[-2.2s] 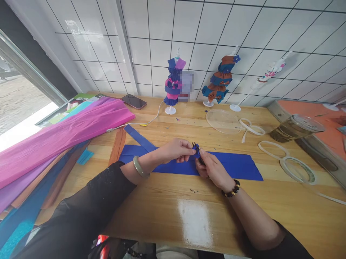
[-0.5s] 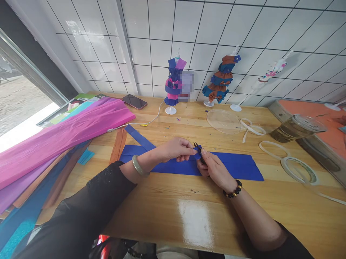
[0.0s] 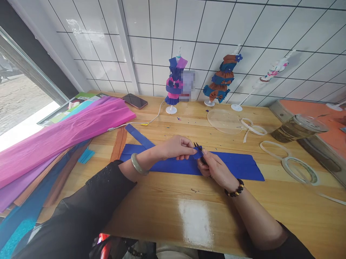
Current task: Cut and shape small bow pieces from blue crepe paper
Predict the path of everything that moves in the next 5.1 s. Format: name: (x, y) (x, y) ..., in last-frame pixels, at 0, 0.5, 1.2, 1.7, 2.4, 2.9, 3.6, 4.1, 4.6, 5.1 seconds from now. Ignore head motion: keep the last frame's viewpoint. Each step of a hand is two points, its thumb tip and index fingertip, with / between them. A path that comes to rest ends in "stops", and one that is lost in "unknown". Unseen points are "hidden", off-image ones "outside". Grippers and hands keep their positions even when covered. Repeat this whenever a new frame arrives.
left hand: (199, 152)/(193, 156) (197, 153)/(192, 156) (196, 152)/(192, 155) (195, 150)/(191, 153) (198, 151)/(194, 153) (198, 151)/(194, 154) (197, 152)/(192, 155) (196, 152)/(191, 154) (199, 150)/(196, 151) (194, 144)/(197, 144)
right hand: (202, 150)/(207, 167) (201, 150)/(207, 168) (202, 151)/(206, 167) (202, 151)/(202, 165) (202, 149)/(204, 165) (202, 150)/(205, 165) (201, 151)/(201, 164) (201, 152)/(200, 164) (204, 149)/(204, 163) (205, 148)/(207, 164)

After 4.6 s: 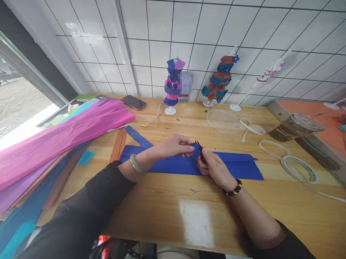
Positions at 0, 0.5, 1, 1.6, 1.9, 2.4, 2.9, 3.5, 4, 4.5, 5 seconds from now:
small blue crepe paper piece: (196, 150) (196, 149) (199, 146) (198, 145) (196, 146) (192, 143) (195, 147) stops
left hand: (197, 150)/(195, 151) (193, 144)/(196, 145) (203, 148)/(198, 149) (200, 148)/(197, 148) (199, 147)/(197, 149) (194, 144)/(192, 146) (199, 148)/(196, 149) (199, 150)/(196, 152) (199, 151)/(195, 154) (197, 153)/(194, 155) (200, 152)/(196, 151)
right hand: (203, 149)/(203, 163) (204, 148)/(206, 164) (207, 146)/(205, 162) (205, 147)/(201, 159) (203, 148)/(199, 159) (203, 149)/(196, 158) (203, 147)/(198, 161) stops

